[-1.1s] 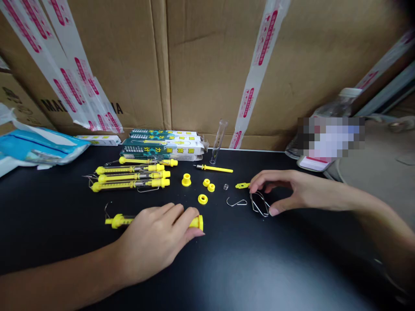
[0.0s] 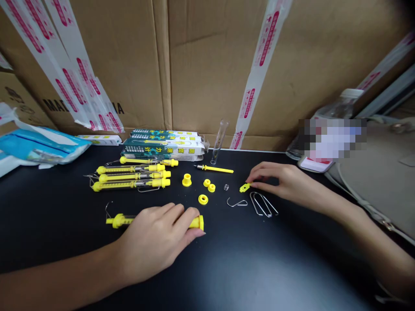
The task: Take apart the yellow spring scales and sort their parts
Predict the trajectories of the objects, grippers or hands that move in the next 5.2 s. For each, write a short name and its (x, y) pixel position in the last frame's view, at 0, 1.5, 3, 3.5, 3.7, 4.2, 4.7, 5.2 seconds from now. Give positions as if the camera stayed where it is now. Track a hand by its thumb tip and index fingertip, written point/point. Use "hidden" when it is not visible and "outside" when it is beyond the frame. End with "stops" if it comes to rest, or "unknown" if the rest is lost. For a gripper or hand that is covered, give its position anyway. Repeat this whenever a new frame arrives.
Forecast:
yellow spring scale with inner rod: (152, 222) (163, 221) stops
yellow flanged end cap: (197, 223) (205, 218) (219, 214) (226, 203) (226, 195) (196, 177) (192, 176) (192, 176)
clear plastic tube: (159, 221) (169, 220) stops
metal wire hook: (108, 210) (106, 221) (105, 220) (104, 220) (104, 220) (104, 220) (103, 221) (102, 223)
left hand: (201, 229)/(195, 221) (193, 221)/(197, 212) (194, 219)/(197, 204) (194, 219)/(196, 203) (194, 219)/(194, 208) (193, 220)/(195, 212) (194, 220)/(194, 212) (194, 219)/(194, 207)
right hand: (251, 184)/(246, 184) (203, 229)/(200, 218) (218, 219)/(213, 207) (222, 207)/(219, 194) (222, 198)/(221, 191) (198, 180)/(195, 173) (196, 182)/(190, 170) (203, 173)/(200, 176)

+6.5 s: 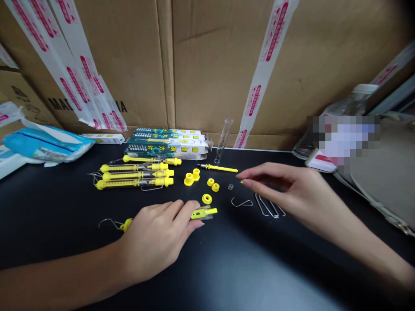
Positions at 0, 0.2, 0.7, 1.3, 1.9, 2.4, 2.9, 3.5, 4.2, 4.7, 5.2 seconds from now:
yellow spring scale with inner rod: (167, 219) (167, 219) (168, 220) (168, 219) (170, 209) (181, 214) (179, 208) (194, 212) (180, 218) (194, 203) (165, 192)
clear plastic tube: (175, 219) (175, 218) (176, 219) (175, 218) (182, 207) (197, 212) (213, 200) (225, 207) (220, 200) (219, 179) (173, 150)
small metal nut: (227, 198) (230, 195) (236, 189) stops
metal wire hook: (242, 203) (242, 203) (242, 203) (243, 206) (249, 214) stops
metal wire hook: (109, 222) (109, 222) (109, 222) (109, 222) (112, 221) (122, 219) (118, 220) (128, 218) (145, 224) hidden hidden
left hand: (200, 220)/(197, 211) (200, 221)/(197, 213) (200, 220)/(198, 211) (201, 221)/(199, 212) (192, 213)/(199, 195) (197, 217)/(208, 192) (185, 208)/(188, 181) (185, 217)/(193, 184) (155, 176)/(162, 179) (211, 198)/(210, 193) (163, 163)/(180, 185)
right hand: (244, 183)/(240, 180) (249, 185)/(243, 183) (242, 190)/(233, 181) (248, 208)/(245, 208) (220, 212)/(220, 206) (214, 215)/(208, 209) (231, 192)/(224, 193) (217, 212)/(216, 207) (222, 195)/(214, 195) (202, 215)/(214, 212) (170, 236)/(171, 215)

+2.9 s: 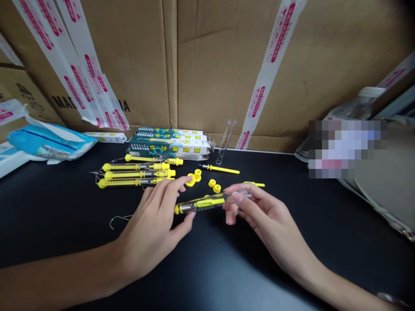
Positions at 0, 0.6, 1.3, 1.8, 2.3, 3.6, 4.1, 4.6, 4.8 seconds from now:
yellow spring scale with inner rod: (180, 209) (196, 213) (182, 219) (196, 204) (167, 193) (176, 191) (178, 196) (182, 196) (181, 193)
clear plastic tube: (215, 201) (228, 210) (222, 202) (222, 181) (176, 150) (151, 159) (152, 161) (155, 160) (162, 174)
metal wire hook: (120, 219) (130, 219) (147, 224) hidden hidden hidden hidden hidden hidden
left hand: (186, 208)/(190, 182) (187, 218)/(195, 185) (158, 176)/(165, 180) (213, 200)/(212, 194) (165, 164)/(182, 186) (180, 173)/(176, 179) (181, 176)/(176, 178) (184, 182)/(183, 179) (201, 202)/(196, 191)
right hand: (233, 194)/(226, 194) (220, 214)/(218, 209) (224, 196)/(216, 196) (204, 217)/(216, 214) (171, 237)/(173, 215) (190, 198)/(193, 216) (194, 202)/(179, 228) (196, 207)/(182, 227) (194, 209)/(188, 219)

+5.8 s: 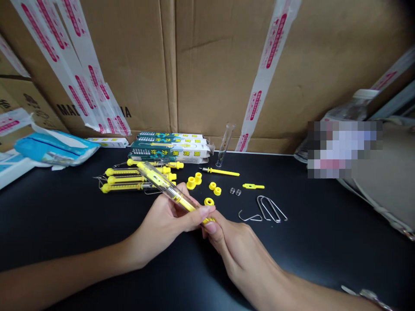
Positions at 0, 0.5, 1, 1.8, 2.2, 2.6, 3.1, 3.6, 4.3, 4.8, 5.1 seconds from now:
yellow spring scale with inner rod: (182, 201) (183, 199) (191, 202) (192, 217) (188, 230) (186, 237) (189, 237) (189, 237) (201, 236) (199, 233) (200, 231)
clear plastic tube: (170, 189) (175, 187) (171, 179) (142, 160) (143, 162) (159, 165) (185, 180) (244, 194) (234, 146) (237, 145) (233, 143)
clear plastic tube: (225, 145) (225, 145) (225, 145) (225, 145) (225, 145) (225, 145) (225, 145) (225, 145) (225, 145) (213, 156) (215, 153)
left hand: (212, 207)/(192, 211) (212, 203)/(193, 208) (207, 193)/(193, 196) (165, 163)/(164, 175) (167, 162)/(165, 173) (188, 178)/(183, 181) (206, 212)/(206, 183) (212, 226)/(215, 185) (220, 254)/(219, 227) (217, 241)/(216, 226) (215, 240)/(216, 226)
right hand: (207, 221)/(203, 238) (205, 221)/(201, 243) (208, 223)/(204, 238) (213, 235)/(214, 253) (213, 239)/(207, 254) (207, 245)/(199, 238) (201, 248)/(208, 210) (214, 206)/(216, 198) (227, 161)/(230, 152) (223, 166)/(224, 151) (215, 162)/(217, 155)

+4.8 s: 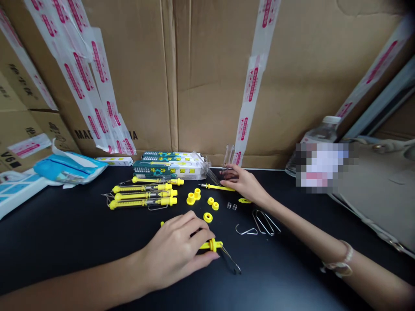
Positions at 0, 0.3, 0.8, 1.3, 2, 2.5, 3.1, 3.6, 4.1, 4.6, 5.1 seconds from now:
yellow spring scale with inner rod: (200, 245) (200, 243) (201, 243) (199, 243) (198, 243) (196, 243) (196, 240) (194, 225) (196, 224) (197, 226) (198, 230)
clear plastic tube: (231, 163) (227, 161) (240, 160) (226, 160) (221, 161) stops
clear plastic tube: (211, 173) (213, 170) (222, 161) (214, 161) stops
metal wire hook: (231, 260) (231, 258) (231, 258) (230, 258) (229, 260) (226, 257) (225, 256) (217, 240) (210, 225) (216, 219) (215, 222)
left hand: (216, 253)/(215, 238) (214, 252)/(215, 238) (215, 251)/(215, 238) (214, 252)/(214, 238) (214, 254)/(212, 239) (212, 255)/(210, 239) (210, 248)/(205, 237) (202, 229)/(202, 222) (203, 227)/(203, 224) (201, 226)/(204, 227) (203, 231)/(205, 233)
right hand: (221, 182)/(221, 168) (213, 178)/(214, 171) (216, 168)/(215, 163) (208, 169)/(214, 165) (209, 174)/(208, 170) (213, 178)/(213, 173) (220, 186)/(221, 186) (203, 248)/(208, 233) (212, 228)/(212, 234) (222, 217)/(215, 213) (219, 214)/(218, 221)

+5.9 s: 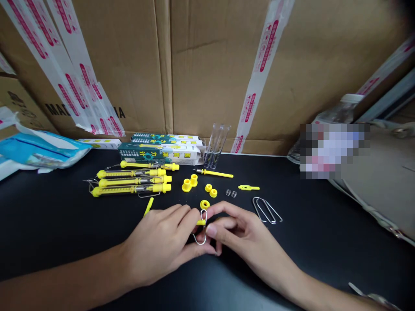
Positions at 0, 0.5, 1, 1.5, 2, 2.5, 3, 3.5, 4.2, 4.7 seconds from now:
yellow spring scale with inner rod: (196, 223) (201, 234) (202, 238) (202, 242) (201, 248) (201, 244) (202, 242) (201, 255) (199, 256) (197, 260)
metal wire hook: (201, 229) (207, 237) (208, 240) (208, 245) (208, 251) (208, 247) (209, 248) (208, 258) (206, 259) (207, 251)
left hand: (217, 248)/(194, 234) (220, 266)/(193, 245) (220, 269)/(192, 252) (220, 274)/(191, 256) (221, 291)/(192, 261) (211, 272)/(194, 260) (216, 270)/(197, 258) (209, 282)/(215, 268) (199, 266)/(205, 272) (207, 280)/(196, 277)
right hand: (202, 227)/(203, 223) (208, 220)/(210, 230) (209, 221)/(212, 234) (208, 225)/(211, 236) (206, 228)/(210, 241) (207, 222)/(211, 238) (209, 227)/(216, 239) (209, 244)/(215, 251) (206, 244)/(212, 251) (206, 235)/(211, 242)

